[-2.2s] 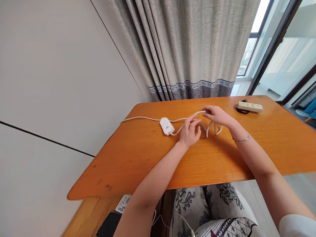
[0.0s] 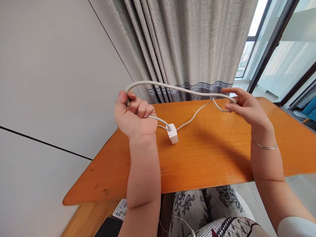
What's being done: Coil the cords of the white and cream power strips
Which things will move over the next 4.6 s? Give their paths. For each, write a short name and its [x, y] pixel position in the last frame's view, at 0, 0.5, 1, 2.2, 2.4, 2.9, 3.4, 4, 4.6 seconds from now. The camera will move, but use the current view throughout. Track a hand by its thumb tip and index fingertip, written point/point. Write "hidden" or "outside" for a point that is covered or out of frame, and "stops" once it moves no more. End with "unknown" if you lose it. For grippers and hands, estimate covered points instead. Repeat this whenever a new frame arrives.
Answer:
white power strip with cord: [172, 134] [166, 135] [165, 143] [186, 142] [191, 143] [187, 133] [184, 119] [187, 125] [200, 136]
right hand: [223, 105]/[221, 93] [234, 93]/[232, 92] [275, 86]/[260, 92] [216, 98]/[210, 103] [242, 83]/[236, 90] [250, 80]/[242, 83] [211, 128]/[207, 116] [197, 129]/[196, 130] [211, 105]/[203, 101]

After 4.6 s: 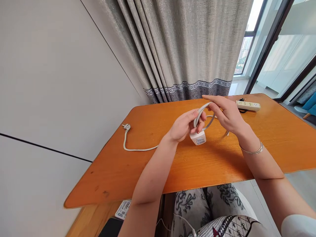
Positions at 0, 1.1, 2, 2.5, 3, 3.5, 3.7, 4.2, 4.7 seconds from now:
white power strip with cord: [198, 136] [193, 125] [190, 125] [190, 131] [195, 145] [196, 146] [197, 147] [197, 147] [193, 138]
left hand: [202, 110]/[204, 120] [138, 88]/[142, 102] [169, 90]/[172, 109] [198, 102]/[196, 119] [193, 107]/[189, 119] [193, 108]/[191, 116] [193, 108]/[192, 116] [197, 105]/[197, 117] [196, 97]/[198, 114]
right hand: [208, 103]/[200, 100] [210, 103]/[202, 99] [204, 123]/[199, 122] [197, 128]/[196, 125] [206, 115]/[195, 102] [202, 109]/[196, 105] [204, 110]/[195, 104] [203, 110]/[194, 105] [202, 108]/[194, 107]

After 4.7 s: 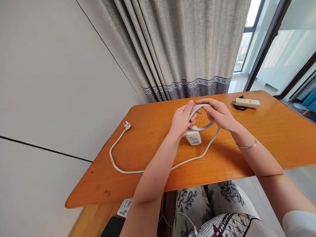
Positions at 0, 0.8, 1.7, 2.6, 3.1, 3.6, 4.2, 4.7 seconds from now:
white power strip with cord: [193, 136] [198, 139] [199, 135] [185, 121] [175, 97] [166, 116] [175, 133] [193, 144]
left hand: [196, 94]/[198, 112] [202, 102]/[202, 115] [175, 96]/[181, 108] [143, 96]/[160, 104] [167, 98]/[175, 109] [189, 113]/[184, 112] [184, 95]/[182, 105] [187, 94]/[189, 114]
right hand: [201, 106]/[194, 105] [205, 104]/[198, 107] [204, 101]/[197, 91] [193, 130]/[188, 112] [185, 132]/[179, 118] [186, 140]/[186, 131] [204, 112]/[196, 110] [207, 98]/[197, 105]

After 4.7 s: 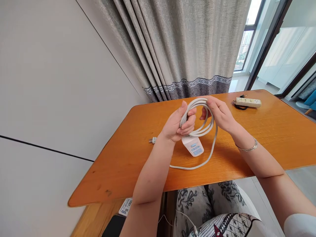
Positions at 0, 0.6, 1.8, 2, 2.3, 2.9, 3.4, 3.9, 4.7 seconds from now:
white power strip with cord: [193, 144] [194, 133] [175, 125] [186, 137] [194, 142] [197, 143] [184, 122] [191, 103] [200, 138]
left hand: [186, 94]/[189, 114] [159, 88]/[169, 106] [179, 94]/[180, 102] [197, 105]/[197, 118] [179, 93]/[186, 112] [178, 91]/[188, 109] [139, 85]/[160, 100] [201, 104]/[196, 107] [187, 92]/[191, 110]
right hand: [206, 98]/[197, 104] [197, 104]/[191, 109] [193, 126]/[187, 123] [197, 116]/[194, 109] [199, 104]/[191, 103] [205, 99]/[193, 107] [197, 126]/[195, 109] [203, 132]/[199, 136] [203, 110]/[198, 94]

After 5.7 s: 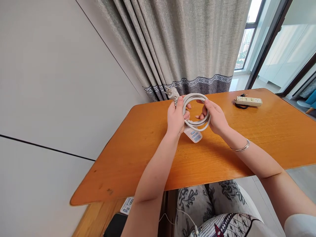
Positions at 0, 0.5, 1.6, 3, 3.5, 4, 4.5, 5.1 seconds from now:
white power strip with cord: [193, 133] [187, 136] [192, 130] [201, 105] [202, 103] [206, 97] [202, 100] [201, 102]
left hand: [182, 91]/[187, 98] [189, 94]/[191, 99] [179, 85]/[179, 105] [185, 96]/[189, 103] [184, 95]/[192, 101] [195, 108]/[193, 98] [193, 111]/[183, 90] [190, 114]/[190, 96]
right hand: [205, 96]/[196, 103] [204, 97]/[196, 103] [199, 117]/[186, 114] [204, 102]/[203, 89] [202, 103]/[200, 101] [209, 96]/[206, 96] [204, 100]/[202, 100] [203, 101]/[202, 101]

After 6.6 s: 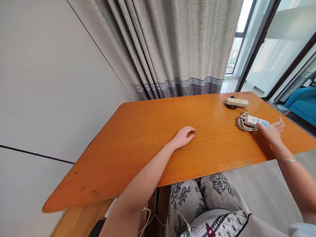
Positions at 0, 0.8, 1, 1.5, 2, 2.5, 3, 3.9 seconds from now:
white power strip with cord: [256, 122] [249, 122] [255, 124] stops
right hand: [257, 122]/[269, 118] [240, 127]/[248, 117] [220, 129]/[222, 118] [197, 135]/[197, 126] [197, 134]/[196, 126] [198, 134]/[197, 126] [198, 134]/[197, 126] [199, 135]/[198, 124]

